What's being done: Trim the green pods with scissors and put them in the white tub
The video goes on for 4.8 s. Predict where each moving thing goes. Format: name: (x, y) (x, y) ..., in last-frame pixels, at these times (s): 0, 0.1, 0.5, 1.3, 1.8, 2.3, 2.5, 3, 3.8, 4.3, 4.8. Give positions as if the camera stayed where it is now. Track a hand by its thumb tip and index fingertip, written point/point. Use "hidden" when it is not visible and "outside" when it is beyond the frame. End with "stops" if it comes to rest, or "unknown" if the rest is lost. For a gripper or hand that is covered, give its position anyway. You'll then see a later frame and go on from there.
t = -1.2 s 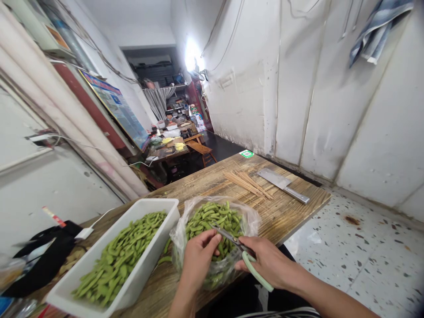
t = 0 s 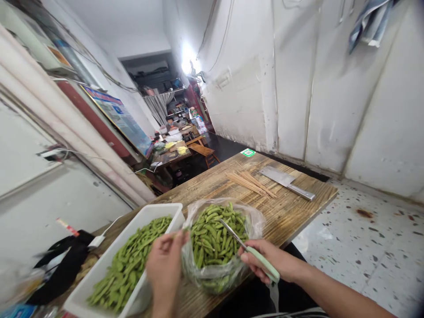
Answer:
green pod: hidden hidden hidden (219, 238) (206, 234) (209, 236) (156, 239) hidden hidden hidden hidden
left hand: (177, 232)/(172, 233) (156, 234)/(149, 233) (216, 246)/(214, 247) (221, 241)/(221, 239) (213, 233)/(211, 233) (214, 233)/(213, 235) (163, 234)/(158, 233) (200, 252)/(200, 246) (215, 236)/(215, 238) (220, 235)/(215, 234) (220, 235)/(221, 235)
right hand: (240, 256)/(243, 260) (242, 253)/(245, 258) (245, 256)/(247, 262) (238, 264)/(241, 264) (239, 261)/(238, 262) (235, 264)/(237, 264) (239, 260)/(241, 261) (246, 257)/(246, 260) (241, 269)/(240, 269) (238, 261)/(241, 262) (241, 269)/(243, 262)

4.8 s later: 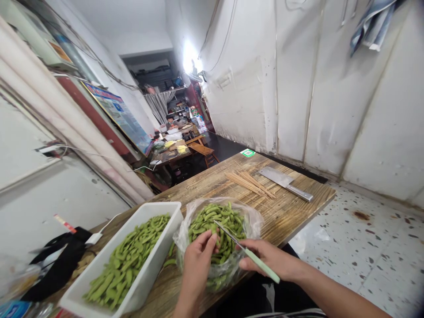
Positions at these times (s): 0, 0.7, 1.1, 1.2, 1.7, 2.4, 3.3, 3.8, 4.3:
green-handled scissors: (246, 251) (253, 246) (255, 247) (255, 248) (252, 256) (240, 254) (241, 253) (242, 256) (254, 245)
green pod: (213, 230) (149, 241) hidden hidden hidden hidden hidden hidden hidden
green pod: hidden hidden hidden hidden (214, 224) (207, 233) (208, 235) (209, 235) (138, 233)
left hand: (219, 234)/(219, 234) (160, 236)/(152, 235) (216, 233)/(225, 221) (218, 231)/(227, 223) (219, 226)/(217, 226) (215, 232)/(209, 231) (212, 233)/(209, 231) (214, 235)/(208, 230) (150, 229)/(145, 227)
right hand: (238, 268)/(240, 262) (246, 252)/(246, 254) (247, 250)/(247, 256) (247, 251)/(247, 257) (245, 264)/(244, 267) (229, 261)/(235, 264) (231, 265)/(233, 262) (234, 277)/(239, 268) (248, 247)/(247, 255)

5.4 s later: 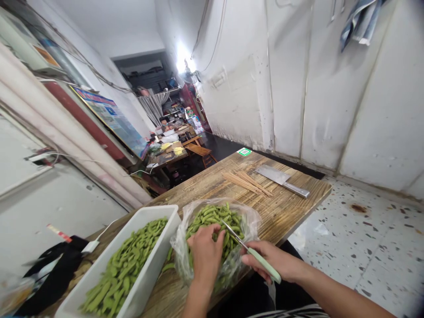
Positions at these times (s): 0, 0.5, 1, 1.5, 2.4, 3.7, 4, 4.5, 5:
green pod: (220, 230) (219, 235) (213, 230) (211, 232) hidden hidden hidden hidden hidden
green pod: hidden hidden hidden hidden hidden (220, 240) (217, 241) (205, 234) (209, 228)
left hand: (223, 231)/(222, 230) (221, 237)/(222, 235) (218, 230)/(215, 226) (216, 230)/(212, 228) (153, 231)/(147, 226) (223, 240)/(227, 243) (221, 239)/(224, 242) (207, 228)/(206, 232) (207, 225)/(202, 223)
right hand: (241, 257)/(245, 262) (235, 265)/(243, 263) (243, 243)/(238, 256) (236, 261)/(237, 264) (242, 248)/(245, 257) (246, 276)/(247, 269) (238, 271)/(246, 272) (240, 252)/(245, 264) (234, 261)/(237, 265)

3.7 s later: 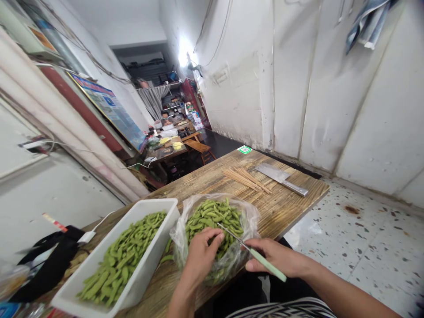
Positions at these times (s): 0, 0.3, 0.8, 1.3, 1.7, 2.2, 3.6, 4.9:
green-handled scissors: (251, 251) (247, 251) (247, 245) (242, 248) (241, 243) (241, 240) (246, 238) (244, 243)
green pod: (219, 233) (216, 234) (205, 227) (209, 221) (213, 223) (214, 224) hidden hidden
left hand: (223, 233)/(226, 237) (220, 233)/(223, 235) (207, 221)/(207, 225) (208, 218)/(202, 216) (213, 222)/(209, 218) (216, 225)/(211, 223) (202, 225)/(210, 222) (211, 222)/(212, 221)
right hand: (245, 268)/(245, 262) (237, 263)/(244, 265) (240, 245)/(244, 257) (234, 253)/(235, 257) (233, 244)/(231, 250) (232, 243)/(230, 247) (243, 232)/(236, 245) (236, 254)/(237, 251)

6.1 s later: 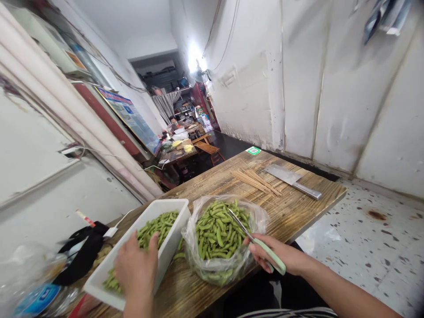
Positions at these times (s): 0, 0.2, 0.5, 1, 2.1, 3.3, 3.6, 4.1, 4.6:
green-handled scissors: (254, 241) (254, 242) (255, 248) (251, 250) stops
green pod: hidden hidden (217, 232) (224, 231) (208, 229) hidden hidden hidden hidden
left hand: (160, 230)/(150, 229) (207, 232)/(205, 233) (219, 233)/(220, 230) (229, 232)/(230, 230) (200, 226)/(195, 230) (231, 231)/(231, 232) (231, 232)/(230, 236) (231, 235)/(230, 238) (226, 227)/(222, 228)
right hand: (247, 245)/(248, 250) (246, 246)/(248, 251) (247, 253)/(248, 257) (242, 256)/(245, 259) (244, 251)/(247, 258) (246, 251)/(245, 255) stops

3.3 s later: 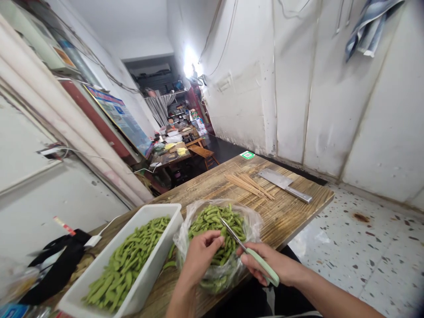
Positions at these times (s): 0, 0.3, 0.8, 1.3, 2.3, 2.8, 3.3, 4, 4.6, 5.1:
left hand: (226, 236)/(225, 237) (225, 237)/(224, 242) (225, 240)/(224, 244) (220, 232)/(216, 233) (211, 243)/(218, 241) (216, 236)/(219, 237) (220, 236)/(221, 239) (218, 236)/(216, 232) (221, 235)/(223, 235) (220, 234)/(219, 232)
right hand: (240, 256)/(239, 260) (240, 258)/(239, 260) (237, 260)/(240, 261) (238, 258)/(237, 261) (241, 257)/(241, 262) (242, 259)/(241, 263) (239, 270)/(240, 268) (242, 253)/(244, 253) (242, 265)/(243, 263) (243, 266)/(242, 265)

